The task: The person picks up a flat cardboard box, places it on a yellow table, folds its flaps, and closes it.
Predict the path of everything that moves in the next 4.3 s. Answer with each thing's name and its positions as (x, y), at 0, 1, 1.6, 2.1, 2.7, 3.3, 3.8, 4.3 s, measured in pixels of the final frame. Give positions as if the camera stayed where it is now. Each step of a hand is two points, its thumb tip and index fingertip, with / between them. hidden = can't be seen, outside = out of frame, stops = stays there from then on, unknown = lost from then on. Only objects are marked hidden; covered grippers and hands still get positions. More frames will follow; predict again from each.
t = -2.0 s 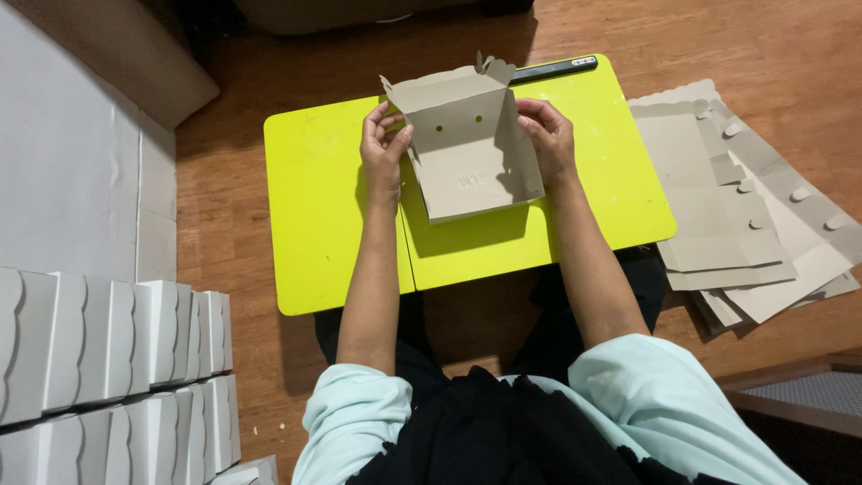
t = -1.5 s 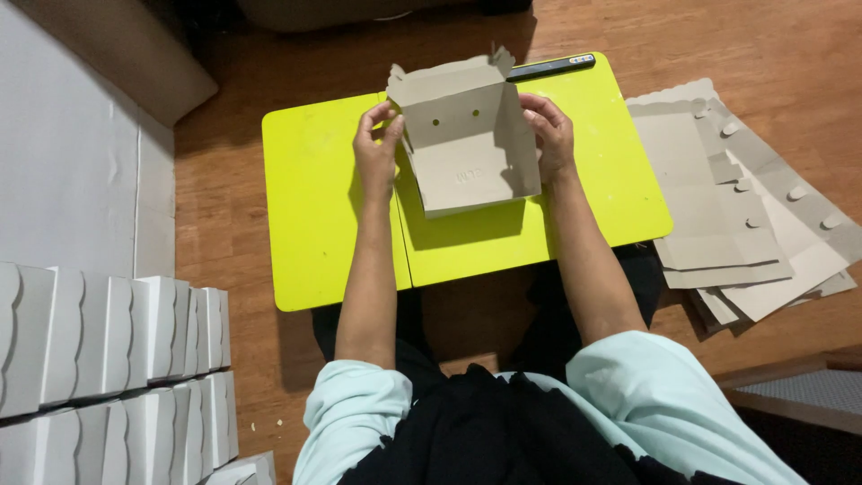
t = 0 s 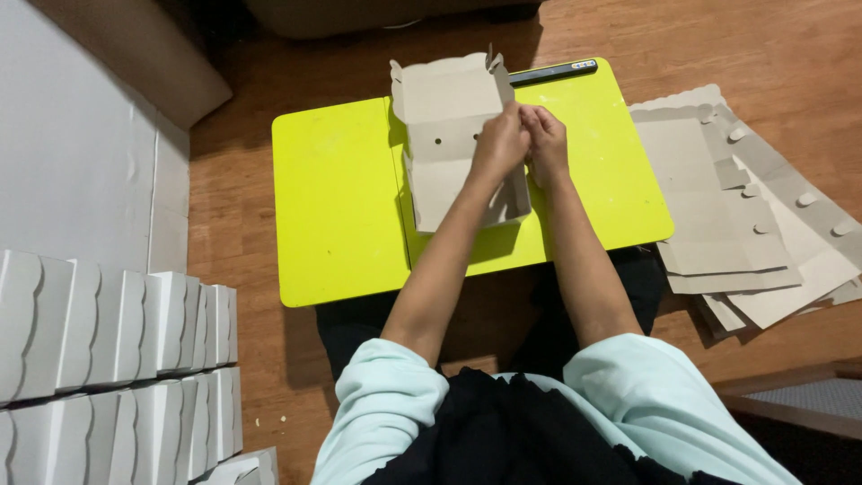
folding cardboard box with scalloped lid: (455, 145) (444, 155) (443, 153) (443, 143) (444, 144) (437, 141) (445, 142) (449, 148)
left hand: (526, 134)/(521, 117) (490, 149)/(494, 149) (491, 149)/(492, 141) (501, 101)/(496, 112) (491, 119)/(494, 99) (467, 94)/(466, 84) (494, 137)/(500, 121) (507, 153)/(506, 146)
right hand: (524, 107)/(515, 107) (506, 148)/(505, 140) (496, 157)/(498, 142) (505, 163)/(504, 148) (518, 154)/(509, 148) (515, 160)/(509, 149) (511, 156)/(506, 152) (508, 154)/(504, 155)

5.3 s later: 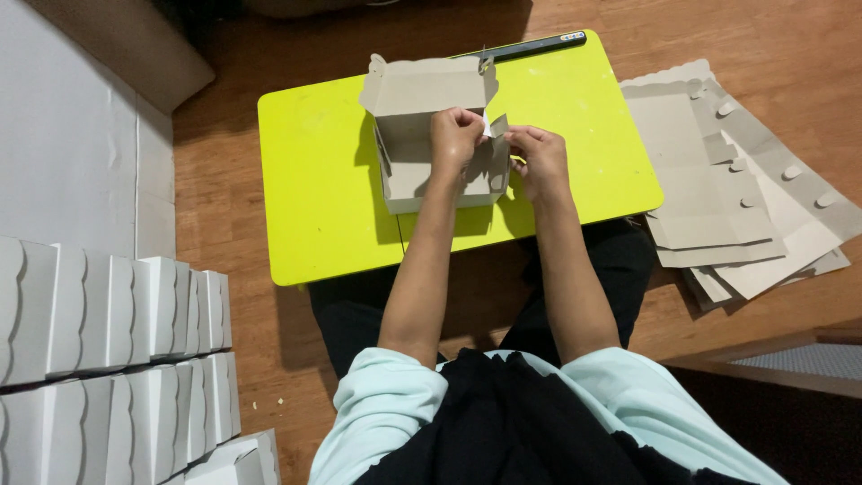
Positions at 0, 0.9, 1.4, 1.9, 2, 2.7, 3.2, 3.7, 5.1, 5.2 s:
right hand: (504, 136)/(501, 130) (504, 135)/(501, 128) (502, 138)/(500, 130) (496, 141)/(495, 133) (494, 141)/(493, 133) stops

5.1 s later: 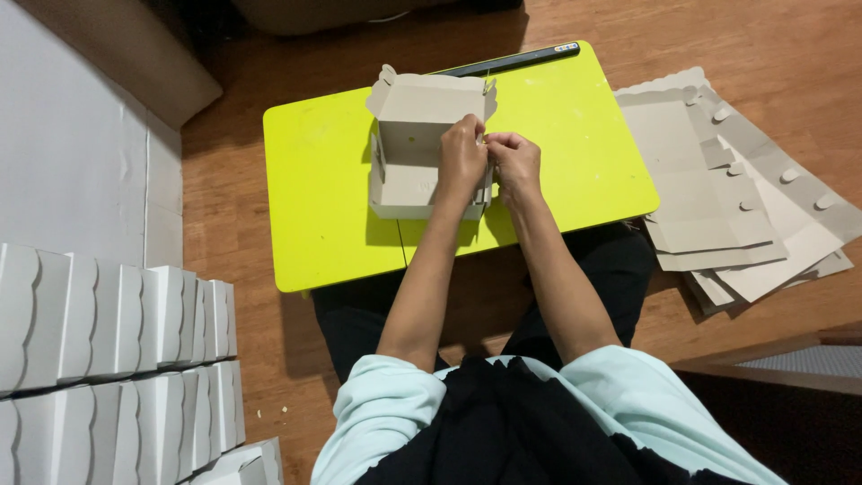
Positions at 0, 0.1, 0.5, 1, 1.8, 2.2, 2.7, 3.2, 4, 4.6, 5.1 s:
folding cardboard box with scalloped lid: (431, 145) (431, 145) (429, 143) (427, 139) (429, 136) (431, 142) (430, 140) (441, 126) (446, 116) (448, 130) (448, 126)
left hand: (481, 148)/(483, 136) (482, 148)/(484, 136) (481, 145)/(481, 132) (479, 142)/(475, 140) (485, 140)/(482, 133) (487, 140)/(497, 131) (354, 124)/(346, 114) (397, 132)/(391, 117) (404, 149)/(399, 127) (390, 150)/(375, 124) (400, 158)/(391, 124)
right hand: (486, 147)/(486, 137) (485, 147)/(485, 136) (482, 147)/(487, 129) (472, 138)/(483, 119) (481, 129)/(485, 123) (479, 136)/(484, 117) (486, 137)/(484, 121) (499, 120)/(497, 105) (392, 139)/(395, 148) (406, 147)/(401, 137) (408, 158)/(399, 139)

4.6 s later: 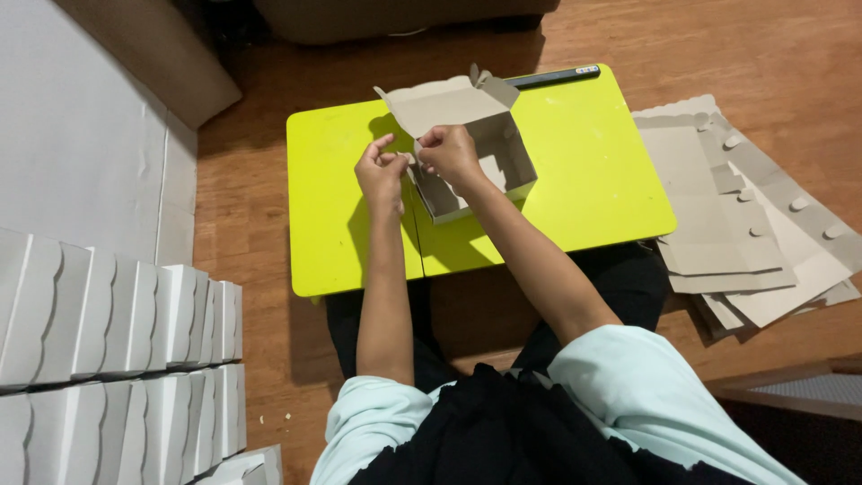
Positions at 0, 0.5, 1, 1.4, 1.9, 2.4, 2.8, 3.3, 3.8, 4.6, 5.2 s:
folding cardboard box with scalloped lid: (465, 144) (467, 140) (469, 139) (466, 144) (467, 150) (470, 153) (470, 154) (467, 156) (458, 165) (455, 156) (443, 136)
left hand: (408, 160)/(394, 135) (419, 168)/(411, 136) (415, 166)/(409, 136) (419, 171)/(413, 141) (422, 169)/(412, 146) (427, 171)/(417, 148) (427, 169)/(417, 150) (419, 165)/(416, 152) (416, 143)/(393, 140) (407, 165)/(386, 134) (388, 139)/(369, 109)
right hand: (423, 158)/(418, 148) (426, 169)/(419, 151) (425, 168)/(427, 148) (426, 172)/(428, 148) (427, 175)/(425, 154) (431, 176)/(425, 164) (425, 174)/(420, 162) (426, 177)/(418, 157) (455, 152)/(441, 130) (497, 134)/(492, 121) (518, 111)/(501, 94)

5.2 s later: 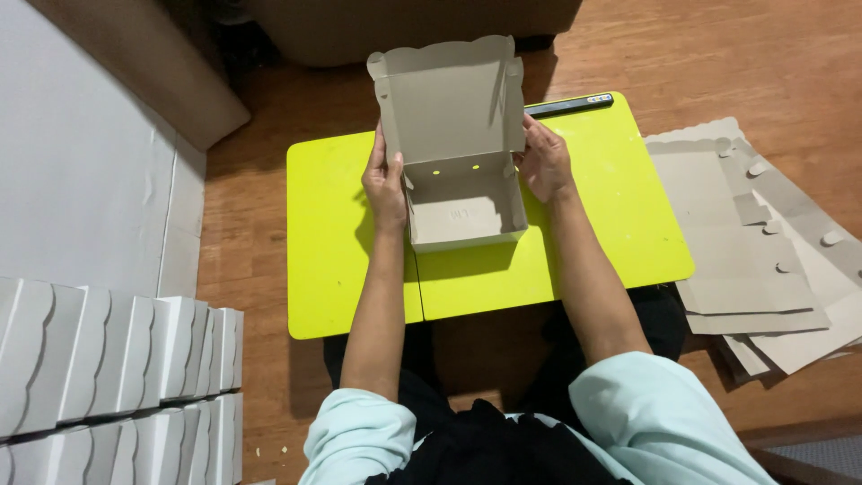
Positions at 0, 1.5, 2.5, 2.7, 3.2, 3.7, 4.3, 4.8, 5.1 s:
folding cardboard box with scalloped lid: (455, 151) (446, 202) (430, 183) (427, 181) (432, 185) (436, 189) (438, 179) (436, 169) (438, 166)
left hand: (401, 154)/(383, 124) (483, 79)/(470, 87) (492, 126)/(498, 117) (488, 145)/(475, 128) (498, 152)/(487, 150) (497, 153)/(499, 149) (499, 157)/(498, 143) (494, 157)/(488, 147) (499, 157)/(496, 151)
right hand: (530, 127)/(514, 109) (503, 142)/(492, 120) (509, 152)/(505, 119) (505, 154)/(507, 137) (503, 151)/(504, 139) (511, 152)/(509, 143) (507, 154)/(506, 144) stops

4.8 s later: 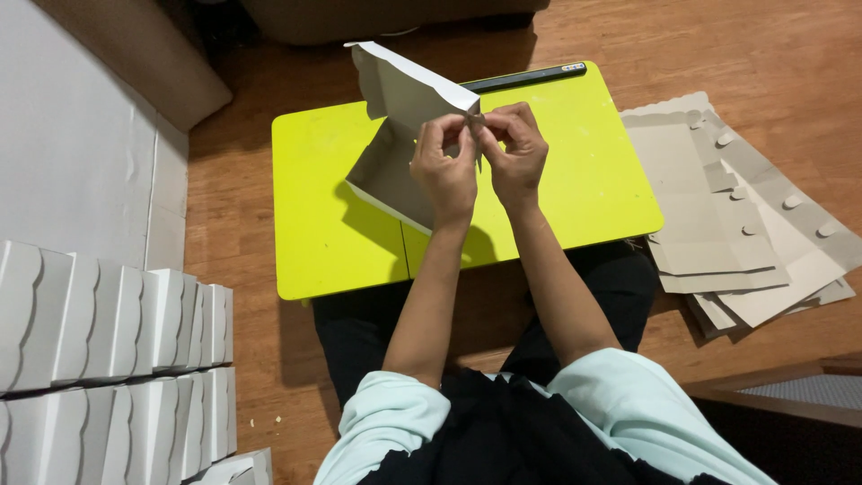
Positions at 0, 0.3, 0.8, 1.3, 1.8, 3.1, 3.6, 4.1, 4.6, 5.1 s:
folding cardboard box with scalloped lid: (414, 139) (416, 136) (415, 138) (413, 136) (475, 148) (493, 153) (494, 154) (494, 153) stops
left hand: (471, 126)/(464, 115) (476, 127)/(472, 119) (476, 128)/(473, 113) (474, 139)/(472, 109) (429, 146)/(434, 114) (420, 124)/(422, 122) (414, 124)/(412, 124) (423, 128)/(421, 129) (429, 131)/(427, 132) (430, 130)/(428, 129)
right hand: (474, 124)/(476, 114) (476, 124)/(479, 116) (480, 123)/(483, 113) (474, 128)/(474, 112) (539, 102)/(547, 94) (419, 127)/(422, 131) (434, 133)/(440, 130) stops

